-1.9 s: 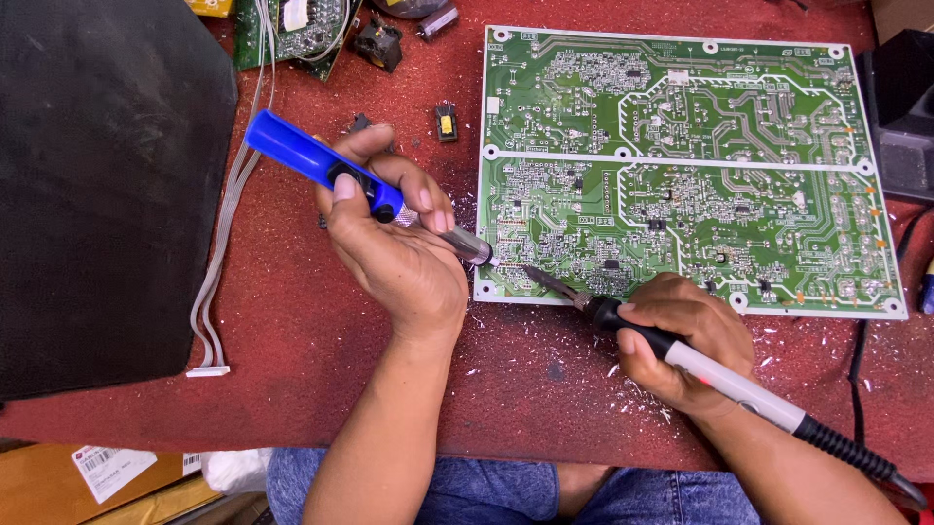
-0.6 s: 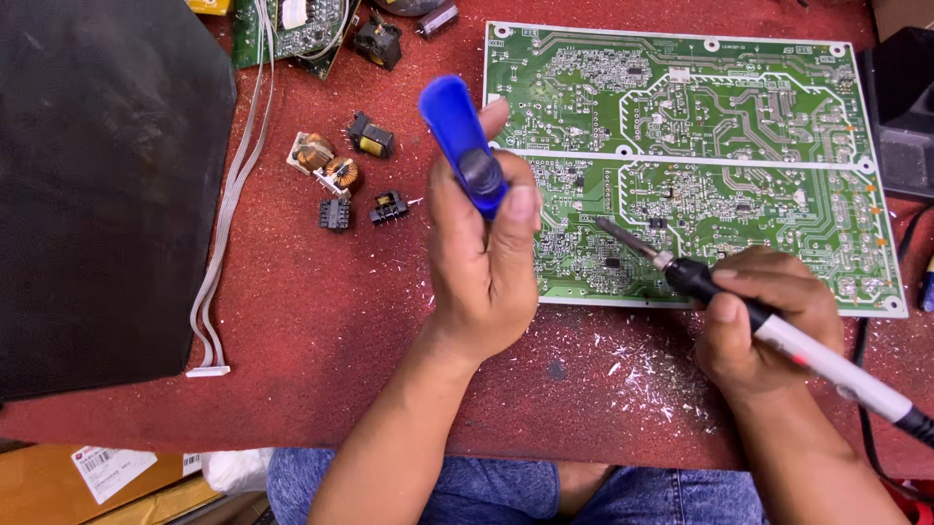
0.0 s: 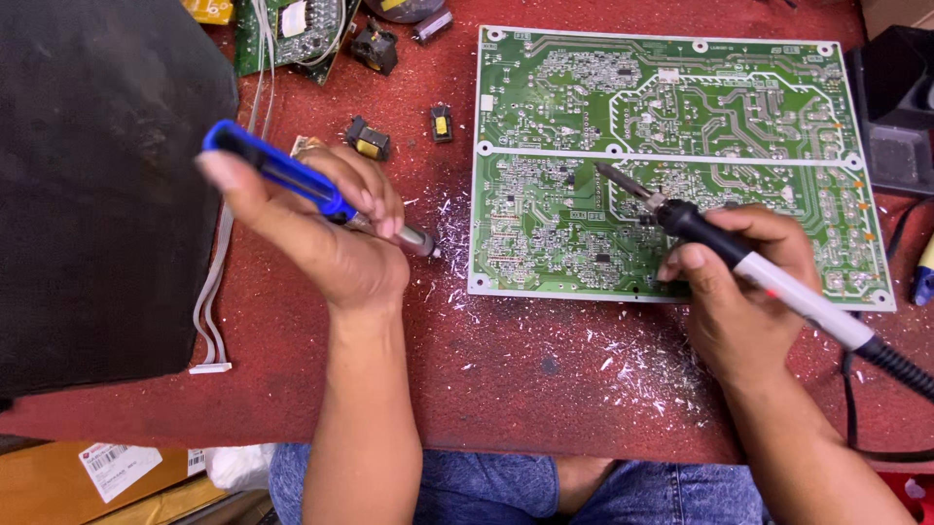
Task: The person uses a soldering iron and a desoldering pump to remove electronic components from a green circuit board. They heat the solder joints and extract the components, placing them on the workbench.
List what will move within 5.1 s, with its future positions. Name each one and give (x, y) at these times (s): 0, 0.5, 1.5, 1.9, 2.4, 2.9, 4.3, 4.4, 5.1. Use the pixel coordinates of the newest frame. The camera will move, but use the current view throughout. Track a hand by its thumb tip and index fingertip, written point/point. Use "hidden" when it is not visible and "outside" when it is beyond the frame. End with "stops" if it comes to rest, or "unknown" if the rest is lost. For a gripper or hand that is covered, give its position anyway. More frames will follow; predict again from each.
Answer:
blue and silver desoldering pump: (330, 201) (315, 192) (336, 158) (359, 199) (317, 205) (323, 202) (405, 123) (352, 124) (533, 243)
grey and black soldering iron: (750, 267) (734, 277) (689, 312) (692, 307) (703, 301) (713, 298) (800, 259) (799, 266) (735, 300)
left hand: (220, 183)/(361, 214) (273, 175)/(261, 130) (279, 134)/(300, 86) (308, 159)/(332, 137) (306, 151)/(320, 131) (309, 150)/(319, 129) (411, 111)/(378, 62) (378, 116)/(313, 64) (608, 231)/(556, 248)
right hand: (686, 247)/(723, 219) (680, 270)/(691, 246) (628, 308)/(639, 280) (633, 297)/(646, 277) (646, 287)/(660, 266) (656, 284)/(669, 265) (746, 240)/(761, 223) (747, 245)/(764, 227) (664, 298)/(708, 252)

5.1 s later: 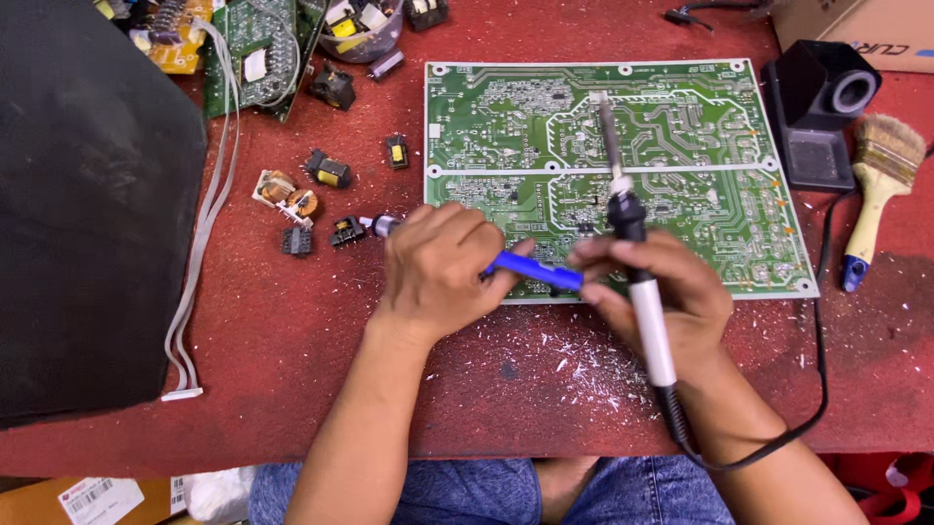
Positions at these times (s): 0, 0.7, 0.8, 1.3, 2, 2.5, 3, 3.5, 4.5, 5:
blue and silver desoldering pump: (470, 254) (485, 279) (484, 280) (485, 272) (300, 186) (317, 171) (328, 175) (329, 192) (295, 164) (280, 222)
grey and black soldering iron: (644, 292) (607, 318) (608, 320) (622, 303) (713, 272) (703, 262) (648, 283) (633, 289) (689, 249) (672, 240)
left hand: (534, 239)/(491, 257) (550, 265)/(531, 282) (546, 268)/(529, 287) (531, 253)/(522, 263) (287, 156)/(303, 155) (280, 159)/(310, 121) (289, 161)/(343, 140) (264, 166)/(347, 175) (255, 164)/(265, 104) (149, 232)/(297, 251)
right hand: (588, 296)/(615, 250) (549, 311)/(560, 295) (548, 314)/(561, 298) (549, 304)/(579, 272) (682, 270)/(682, 206) (677, 253)/(663, 218) (618, 279)/(597, 251) (600, 284)/(581, 262) (651, 229)/(659, 212) (670, 225)/(647, 220)

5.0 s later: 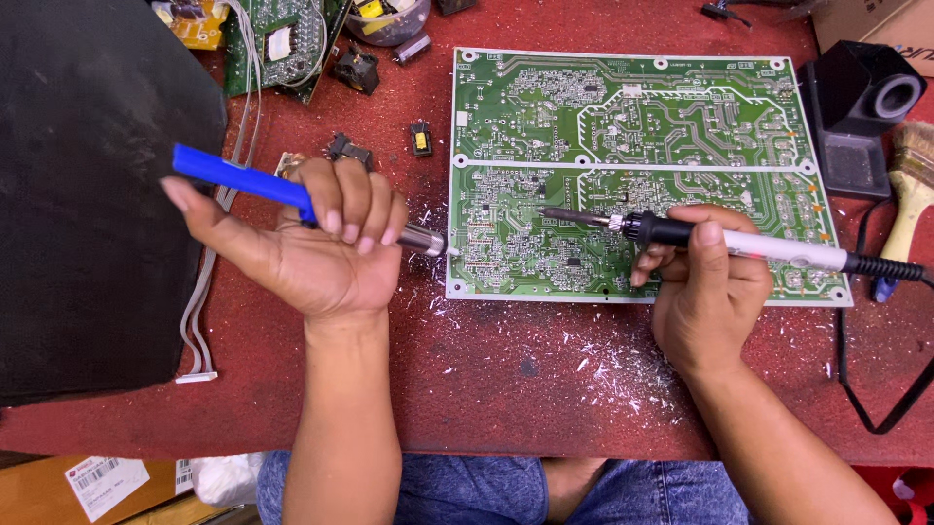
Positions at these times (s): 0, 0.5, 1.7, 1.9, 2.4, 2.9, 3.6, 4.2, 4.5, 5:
blue and silver desoldering pump: (314, 201) (347, 193) (377, 182) (377, 183) (382, 185) (382, 183) (374, 184) (390, 183) (471, 196) (421, 165)
grey and black soldering iron: (708, 239) (683, 260) (641, 319) (638, 321) (630, 331) (625, 334) (629, 330) (664, 318) (693, 305) (702, 297)
left hand: (182, 205)/(329, 233) (303, 172)/(314, 119) (337, 162)/(376, 120) (338, 162)/(378, 121) (345, 164)/(385, 127) (344, 161)/(385, 126) (336, 162)/(373, 125) (363, 165)/(401, 135) (487, 229)/(507, 167) (444, 191)/(443, 128)
right hand: (708, 224)/(682, 218) (662, 252)/(647, 243) (602, 314)/(596, 290) (601, 316)/(596, 293) (585, 324)/(589, 300) (577, 325)/(587, 301) (577, 327)/(593, 298) (614, 309)/(632, 289) (650, 288)/(663, 268) (661, 281)/(667, 259)

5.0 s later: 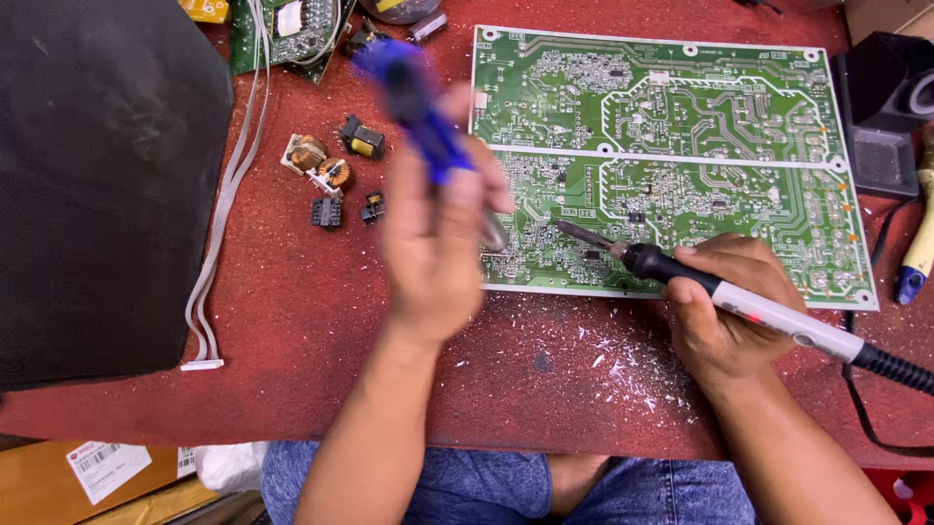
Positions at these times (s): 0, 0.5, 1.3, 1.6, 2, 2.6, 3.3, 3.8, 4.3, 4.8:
blue and silver desoldering pump: (441, 149) (325, 195) (416, 188) (350, 172) (365, 163) (428, 175) (434, 81) (427, 89) (431, 101) (424, 110)
grey and black soldering iron: (724, 295) (748, 280) (878, 206) (867, 207) (729, 257) (755, 230) (701, 326) (651, 345) (647, 350) (640, 356)
left hand: (465, 177)/(464, 110) (210, 181)/(357, 215) (384, 159)/(420, 133) (289, 157)/(351, 118) (332, 151)/(375, 125) (417, 167)/(451, 148) (404, 37)/(450, 18) (390, 46)/(461, 40) (403, 62)/(465, 54) (392, 80)/(452, 70)
right hand: (682, 276)/(687, 254) (708, 267)/(719, 237) (848, 187)/(869, 166) (842, 184)/(826, 175) (701, 242)/(700, 223) (759, 210)/(736, 191) (662, 296)/(661, 294) (608, 314)/(623, 307) (602, 318)/(621, 314) (586, 326)/(613, 316)

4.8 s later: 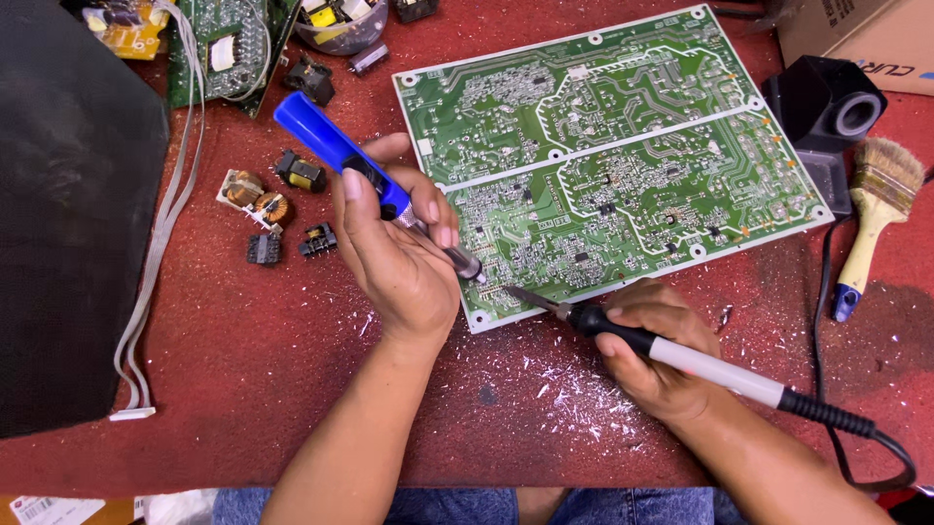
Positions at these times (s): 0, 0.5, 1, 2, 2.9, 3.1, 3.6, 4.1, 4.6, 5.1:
blue and silver desoldering pump: (388, 197) (394, 208) (396, 215) (392, 219) (372, 206) (305, 249) (309, 222) (337, 218) (425, 259) (422, 264)
grey and black soldering iron: (663, 350) (660, 357) (658, 354) (647, 364) (721, 327) (685, 351) (668, 357) (663, 355) (648, 344) (630, 352)
left hand: (349, 180)/(401, 148) (354, 191)/(403, 159) (361, 197)/(406, 168) (354, 207)/(399, 173) (359, 216)/(404, 170) (166, 290)/(344, 270) (271, 200)/(264, 154) (286, 197)/(312, 137) (374, 238)/(442, 219) (370, 245)/(438, 232)
right hand: (602, 337)/(624, 320) (601, 345)/(624, 328) (595, 342)/(614, 321) (585, 348)/(602, 332) (662, 306)/(680, 294) (625, 339)/(639, 321) (605, 340)/(624, 324) (603, 342)/(620, 323) (581, 345)/(596, 299) (564, 339)/(582, 313)

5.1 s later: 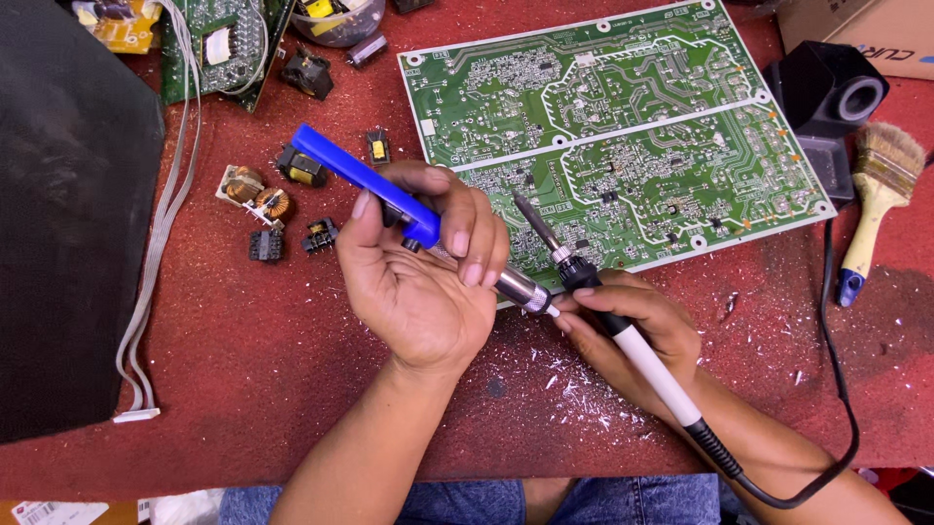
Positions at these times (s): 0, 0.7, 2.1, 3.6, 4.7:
blue and silver desoldering pump: (423, 223) (328, 188) (399, 184) (395, 182) (339, 162)
grey and black soldering iron: (628, 338) (682, 355) (645, 349) (651, 328) (702, 0)
left hand: (372, 200)/(441, 191) (261, 164)/(336, 142) (376, 166)/(411, 136) (369, 165)/(408, 136) (342, 156)/(340, 98)
right hand: (562, 322)/(581, 295) (636, 369)/(636, 303) (593, 334)/(594, 306) (600, 315)/(605, 290) outside

